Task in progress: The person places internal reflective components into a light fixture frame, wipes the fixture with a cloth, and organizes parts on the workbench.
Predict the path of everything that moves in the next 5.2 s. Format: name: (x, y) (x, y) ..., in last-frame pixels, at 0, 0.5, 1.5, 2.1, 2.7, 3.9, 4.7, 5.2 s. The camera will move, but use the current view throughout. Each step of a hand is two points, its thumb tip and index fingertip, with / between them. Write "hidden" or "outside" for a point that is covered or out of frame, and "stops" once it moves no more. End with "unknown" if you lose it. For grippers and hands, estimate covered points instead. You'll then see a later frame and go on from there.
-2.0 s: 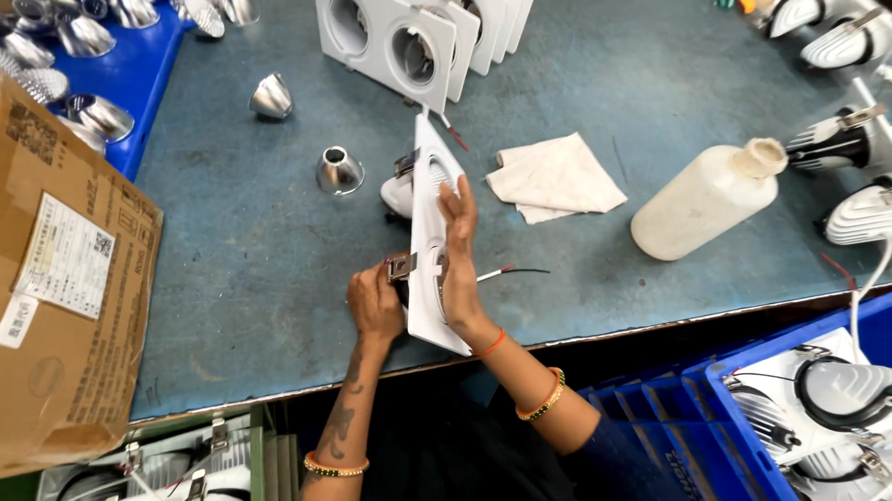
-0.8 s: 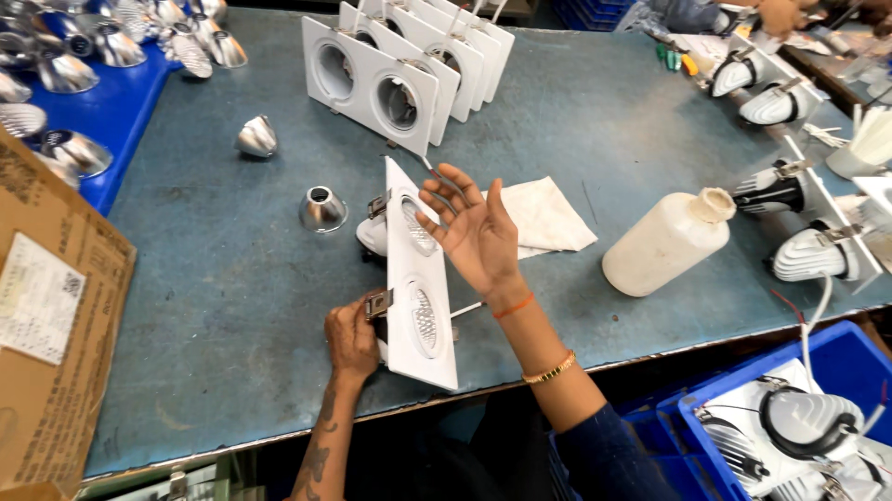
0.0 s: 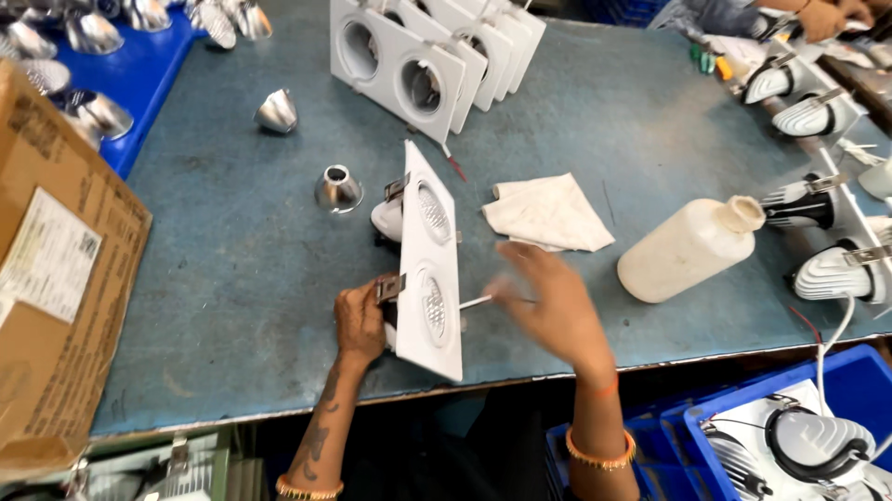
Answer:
white double downlight fixture: (428, 262) (395, 261) (422, 265) (422, 265) (422, 265) (409, 279) (401, 277) (418, 273)
left hand: (375, 287)/(389, 278) (337, 291)/(349, 304) (511, 351)/(531, 352) (495, 347)/(542, 359) (474, 359)/(496, 359) (347, 295)/(361, 279) (340, 286)/(367, 276) (351, 286)/(350, 270)
right hand: (491, 292)/(503, 247) (575, 306)/(530, 287) (536, 268)/(517, 277) (564, 311)/(537, 309) (532, 359)/(492, 341) (476, 265)/(453, 250) (417, 216)/(416, 191) (453, 312)/(459, 258)

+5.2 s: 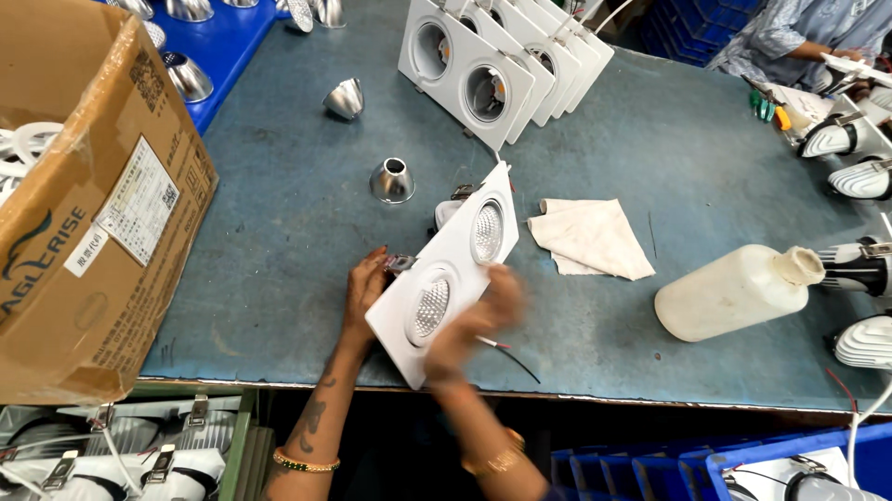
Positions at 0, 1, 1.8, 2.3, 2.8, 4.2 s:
white double downlight fixture: (450, 271) (387, 277) (408, 271) (418, 273) (437, 266) (428, 262)
left hand: (385, 274)/(386, 259) (310, 308)/(306, 286) (432, 229)/(413, 213) (71, 64)/(42, 18) outside outside
right hand: (492, 305)/(503, 256) (485, 277)/(515, 249) (506, 285)/(512, 277) (503, 287)/(513, 275) (510, 268)/(522, 262) (498, 281)/(514, 267)

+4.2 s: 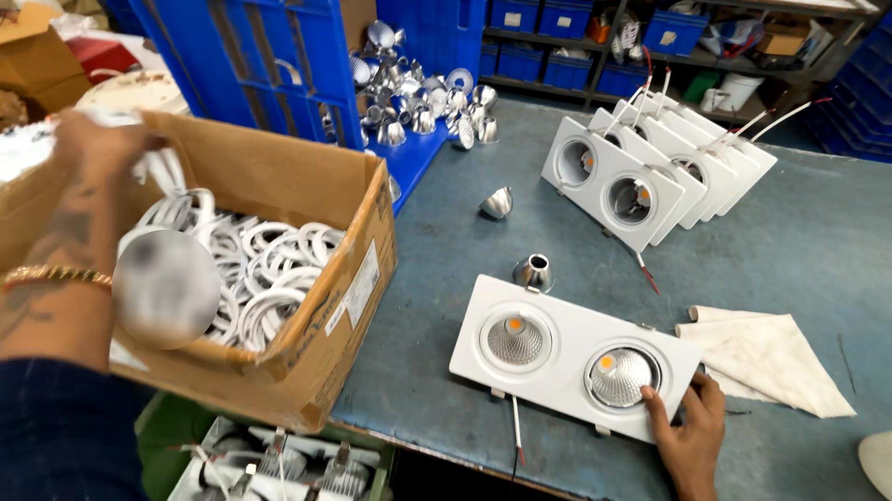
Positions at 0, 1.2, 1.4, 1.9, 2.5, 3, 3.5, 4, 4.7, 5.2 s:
white double downlight fixture: (571, 358) (609, 380) (608, 379) (610, 380) (612, 377) (610, 377) (610, 377) (610, 377) (592, 370) (591, 374)
bunch of white plastic rings: (162, 167) (455, 335) (455, 341) stops
white plastic retaining ring: hidden hidden hidden (421, 324) (399, 351) (618, 447) (668, 469) (668, 468) (708, 449) (690, 415)
left hand: (170, 125)/(124, 120) (468, 364)/(467, 334) (482, 390)/(463, 338) (433, 342)/(429, 334) (421, 362)/(409, 359) (595, 490)/(613, 476) (638, 498)/(648, 449) (650, 489)/(644, 472) (672, 334)/(618, 335) (668, 330)/(620, 339)
right hand: (646, 391)/(665, 380) (694, 409)/(711, 406) (695, 408)/(707, 407) (699, 406)/(739, 403) (711, 409)/(743, 404) (701, 451)/(689, 431) (697, 461)/(692, 437) outside/(691, 426) (679, 497)/(717, 402) (691, 481)/(681, 371)

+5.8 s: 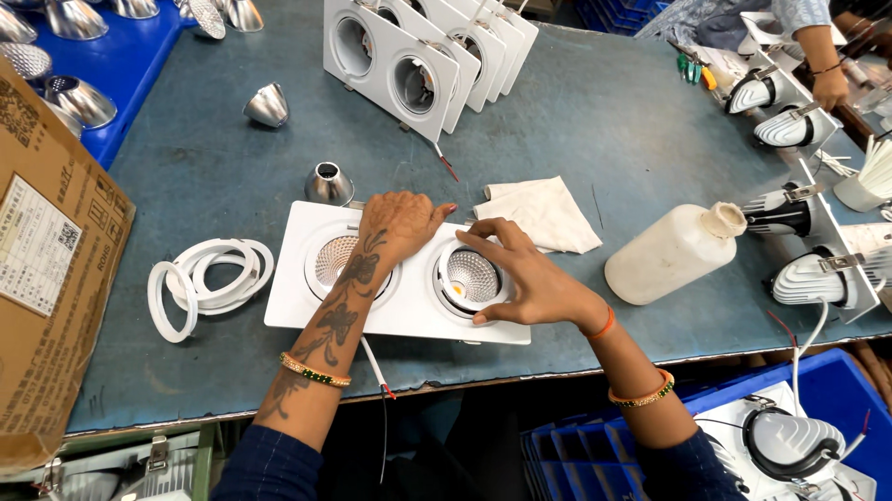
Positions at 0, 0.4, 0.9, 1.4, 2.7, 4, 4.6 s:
right hand: (476, 329)/(459, 236) (479, 332)/(455, 237) (477, 324)/(451, 237) (477, 326)/(451, 243) (481, 322)/(470, 241) (497, 323)/(449, 244) (497, 318)/(442, 239)

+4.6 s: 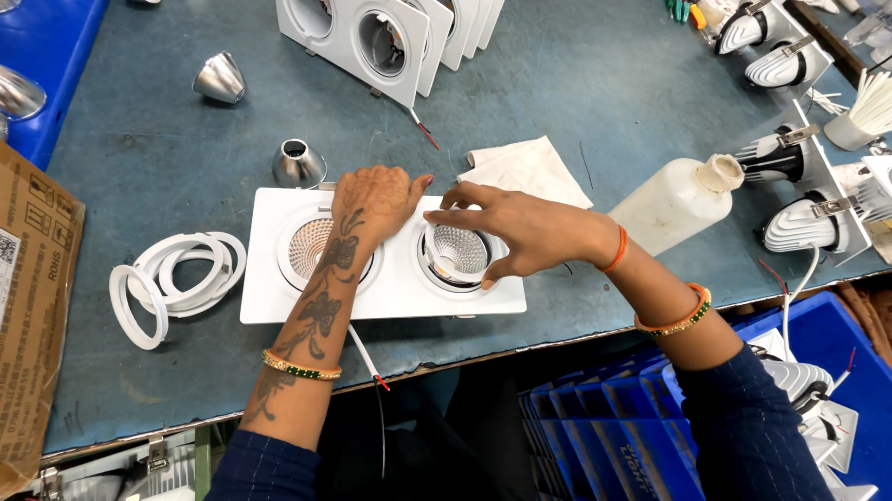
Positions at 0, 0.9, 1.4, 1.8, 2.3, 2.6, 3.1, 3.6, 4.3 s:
white double downlight fixture: (386, 255) (386, 255) (389, 255) (389, 254) (384, 256) (366, 259) (356, 252) (370, 260) (370, 258)
white plastic retaining ring: (459, 250) (460, 251) (457, 258) (457, 255) (457, 257) (447, 251) stops
left hand: (433, 182)/(398, 210) (432, 180)/(401, 209) (434, 182)/(402, 208) (435, 183)/(403, 214) (434, 182)/(402, 206) (431, 192)/(423, 193) (434, 229)/(416, 201) (445, 231)/(431, 203) (440, 210)/(431, 205)
right hand: (490, 291)/(426, 213) (490, 294)/(424, 220) (501, 289)/(412, 243) (489, 293)/(417, 244) (488, 293)/(418, 227) (467, 293)/(435, 167) (468, 287)/(481, 178) (506, 168)/(519, 75) (469, 190)/(501, 121)

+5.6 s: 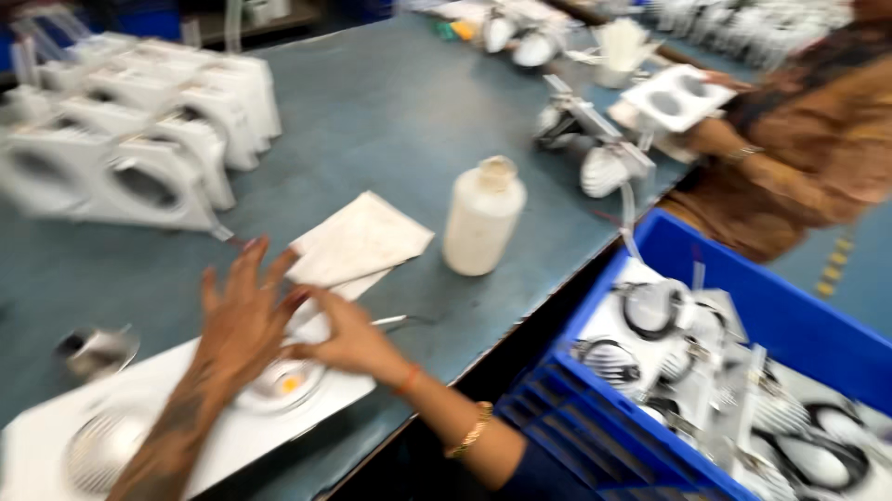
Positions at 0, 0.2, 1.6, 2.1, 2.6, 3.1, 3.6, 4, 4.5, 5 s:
white double downlight fixture: (195, 415) (197, 393) (181, 413) (183, 403) (215, 405) (209, 418) (212, 416) (212, 416) (202, 413) (194, 421)
white plastic retaining ring: (279, 369) (272, 367) (270, 360) (271, 360) (294, 354) (287, 372) (292, 367) (288, 367) (278, 359) (263, 362)
left hand: (302, 289)/(289, 240) (291, 293)/(283, 248) (266, 302)/(238, 282) (274, 361)/(234, 323) (283, 352)/(249, 316) (292, 365)/(241, 328) (266, 368)/(221, 337) (259, 377)/(209, 345) (241, 366)/(204, 349) (241, 365)/(199, 337)
right hand: (281, 355)/(292, 282) (276, 354)/(287, 279) (294, 345)/(295, 289) (297, 331)/(298, 282) (206, 289)/(197, 195) (275, 300)/(280, 238) (321, 345)/(325, 309) (312, 342)/(326, 316) (301, 331)/(319, 307) (245, 349)/(206, 313)

